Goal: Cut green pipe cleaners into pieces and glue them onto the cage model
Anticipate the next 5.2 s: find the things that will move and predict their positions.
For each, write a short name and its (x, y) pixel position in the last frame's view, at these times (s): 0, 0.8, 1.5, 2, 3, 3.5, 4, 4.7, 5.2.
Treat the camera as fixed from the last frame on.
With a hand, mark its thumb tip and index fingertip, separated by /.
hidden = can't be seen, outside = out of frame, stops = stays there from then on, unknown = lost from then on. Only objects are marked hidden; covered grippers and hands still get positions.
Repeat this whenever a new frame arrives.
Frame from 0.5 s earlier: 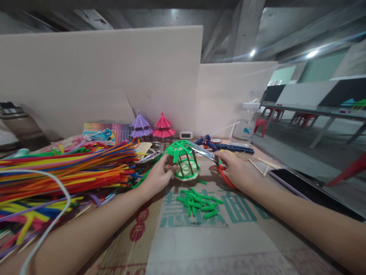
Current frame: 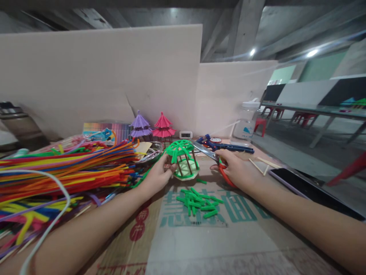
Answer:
left hand: (178, 165)/(177, 160) (176, 165)/(179, 153) (172, 160)/(179, 157) (172, 160)/(179, 151) (173, 160)/(177, 156) (173, 162)/(177, 159) stops
right hand: (212, 165)/(213, 154) (212, 169)/(210, 154) (212, 170)/(208, 156) (213, 165)/(213, 154) (212, 169)/(209, 154) (211, 169)/(207, 155) stops

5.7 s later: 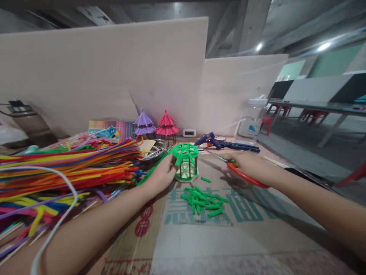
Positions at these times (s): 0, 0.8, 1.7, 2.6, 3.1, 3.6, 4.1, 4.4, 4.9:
green pipe cleaner cage model: (186, 161) (187, 159) (182, 153) stops
red and yellow handled scissors: (230, 163) (224, 176) stops
blue hot glue gun: (209, 140) (209, 139) (223, 141) (224, 164) stops
left hand: (179, 165)/(183, 156) (183, 165)/(180, 161) (178, 161)/(177, 154) stops
right hand: (223, 165)/(224, 163) (218, 148)/(217, 142) (217, 149)/(213, 148) (214, 168)/(220, 165) stops

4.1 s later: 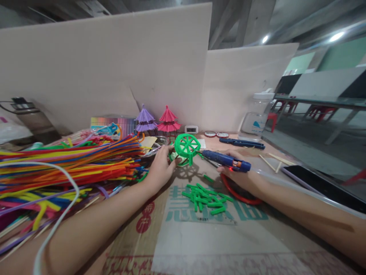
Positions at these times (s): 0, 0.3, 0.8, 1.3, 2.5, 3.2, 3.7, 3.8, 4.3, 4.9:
blue hot glue gun: (225, 160) (225, 160) (224, 161) (224, 160) (225, 162) (225, 158) (211, 125) (209, 127) (210, 135) (210, 135)
right hand: (217, 166)/(220, 164) (217, 165)/(220, 164) (217, 165)/(220, 164) (216, 165)/(220, 164) (216, 168)/(219, 164) (218, 163)/(221, 159) (209, 130)/(211, 133) (208, 133)/(210, 135) (223, 148)/(226, 149) (211, 173)/(209, 175)

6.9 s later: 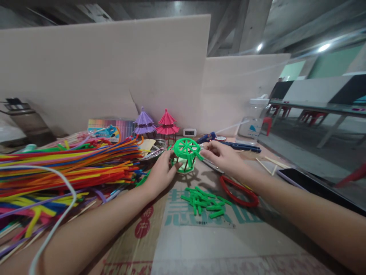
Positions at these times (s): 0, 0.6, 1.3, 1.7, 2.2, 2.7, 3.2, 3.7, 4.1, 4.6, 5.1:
right hand: (200, 153)/(205, 157) (199, 160)/(208, 165) (202, 155)/(204, 158) (200, 159)/(203, 162) (211, 142)/(217, 151) (230, 129)/(233, 131) (208, 147)/(209, 150) (203, 154)/(205, 169) (198, 161)/(203, 172) (198, 166)/(205, 171) (203, 156)/(202, 168)

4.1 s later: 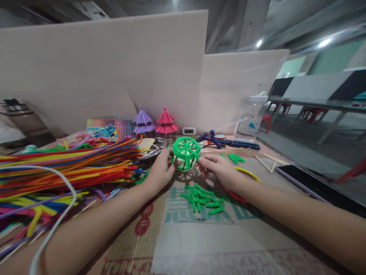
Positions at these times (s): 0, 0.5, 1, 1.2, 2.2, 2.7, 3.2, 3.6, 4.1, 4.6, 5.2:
short green pipe cleaner piece: (197, 157) (197, 157) (198, 157) (198, 157) (198, 158) (198, 159) (198, 160) (198, 159) (203, 163) stops
right hand: (197, 159)/(202, 169) (196, 164)/(204, 169) (202, 154)/(201, 166) (200, 156)/(200, 168) (202, 160)/(199, 149) (199, 166)/(193, 155) (199, 166)/(197, 151) (208, 153)/(215, 156) (206, 143)/(198, 150) (203, 150)/(195, 155) (200, 153)/(196, 153)

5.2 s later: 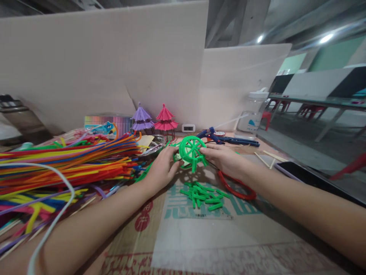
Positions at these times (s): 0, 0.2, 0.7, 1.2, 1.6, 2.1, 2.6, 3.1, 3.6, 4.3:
short green pipe cleaner piece: (203, 160) (204, 161) (205, 163) (205, 163) (204, 161) (202, 159) (202, 159) (201, 158) (197, 155) (194, 154)
right hand: (199, 150)/(195, 150) (199, 150)/(196, 151) (200, 148)/(197, 150) (198, 154)/(194, 153) (199, 151)/(195, 150) (206, 141)/(206, 147) (204, 145)/(208, 155) (203, 151)/(206, 158) (208, 142)/(211, 154) (201, 150)/(204, 159)

